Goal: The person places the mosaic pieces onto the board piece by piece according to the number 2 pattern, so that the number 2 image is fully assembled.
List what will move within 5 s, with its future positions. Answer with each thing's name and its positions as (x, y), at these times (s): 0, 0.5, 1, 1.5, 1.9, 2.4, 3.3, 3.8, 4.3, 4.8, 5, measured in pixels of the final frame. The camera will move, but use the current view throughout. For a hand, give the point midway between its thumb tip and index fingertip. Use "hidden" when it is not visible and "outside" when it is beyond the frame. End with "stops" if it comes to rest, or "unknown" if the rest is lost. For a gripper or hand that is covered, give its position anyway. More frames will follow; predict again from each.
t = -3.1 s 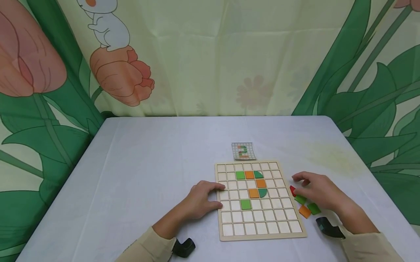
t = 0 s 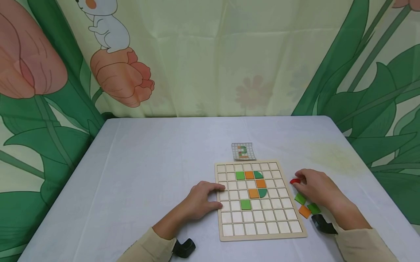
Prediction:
red quarter-circle mosaic piece: (295, 181) (282, 178) (269, 179) (258, 183) (252, 186) (243, 188) (242, 189) (243, 190) (243, 192) stops
right hand: (297, 182) (285, 180) (271, 181) (259, 184) (253, 186) (251, 185) (243, 189) (245, 189) (245, 191) stops

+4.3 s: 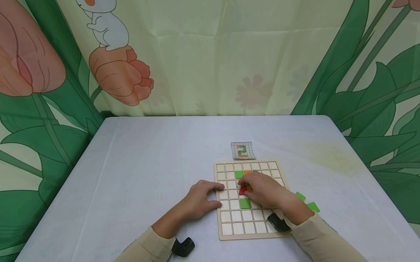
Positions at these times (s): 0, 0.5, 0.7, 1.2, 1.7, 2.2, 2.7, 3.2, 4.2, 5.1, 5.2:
right hand: (244, 190) (244, 193) (244, 192) (243, 195) (244, 197) (249, 189) (267, 185) (287, 186) (301, 197) stops

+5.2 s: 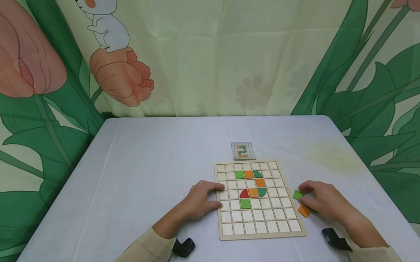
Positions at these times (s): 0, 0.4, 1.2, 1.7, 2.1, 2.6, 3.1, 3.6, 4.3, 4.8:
green square mosaic piece: (299, 195) (297, 192) (274, 197) (260, 201) (253, 207) (249, 213) stops
right hand: (301, 197) (301, 194) (278, 198) (262, 203) (255, 208) (251, 215) (251, 217) (250, 216) (249, 217) (256, 208)

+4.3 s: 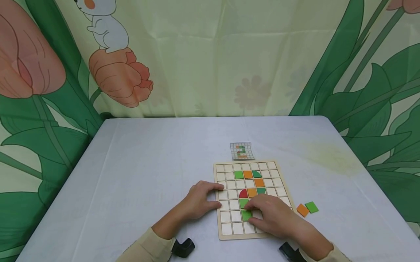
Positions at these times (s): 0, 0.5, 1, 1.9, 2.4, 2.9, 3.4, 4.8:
right hand: (248, 217) (255, 207) (273, 200) (292, 202) (297, 205) (302, 210) (302, 210) (301, 205)

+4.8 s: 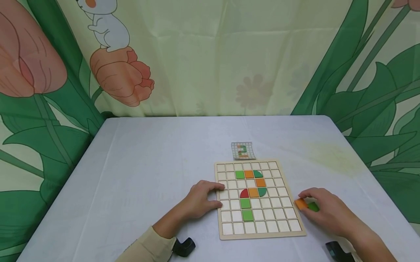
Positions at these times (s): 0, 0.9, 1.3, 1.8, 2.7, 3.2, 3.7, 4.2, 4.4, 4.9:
orange square mosaic piece: (301, 204) (282, 201) (272, 201) (265, 204) (260, 210) (259, 211) stops
right hand: (302, 205) (282, 202) (273, 203) (265, 206) (261, 211) (260, 212) (259, 213) (258, 216) stops

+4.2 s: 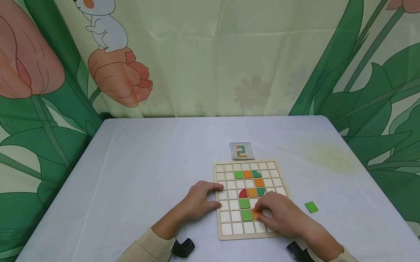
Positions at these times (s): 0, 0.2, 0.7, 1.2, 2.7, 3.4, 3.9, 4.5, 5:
green square mosaic piece: (311, 207) (311, 207) (311, 207) (311, 207) (311, 207) (311, 206) (305, 204) stops
right hand: (257, 216) (257, 216) (256, 216) (267, 206) (308, 201) (311, 205) (307, 204) stops

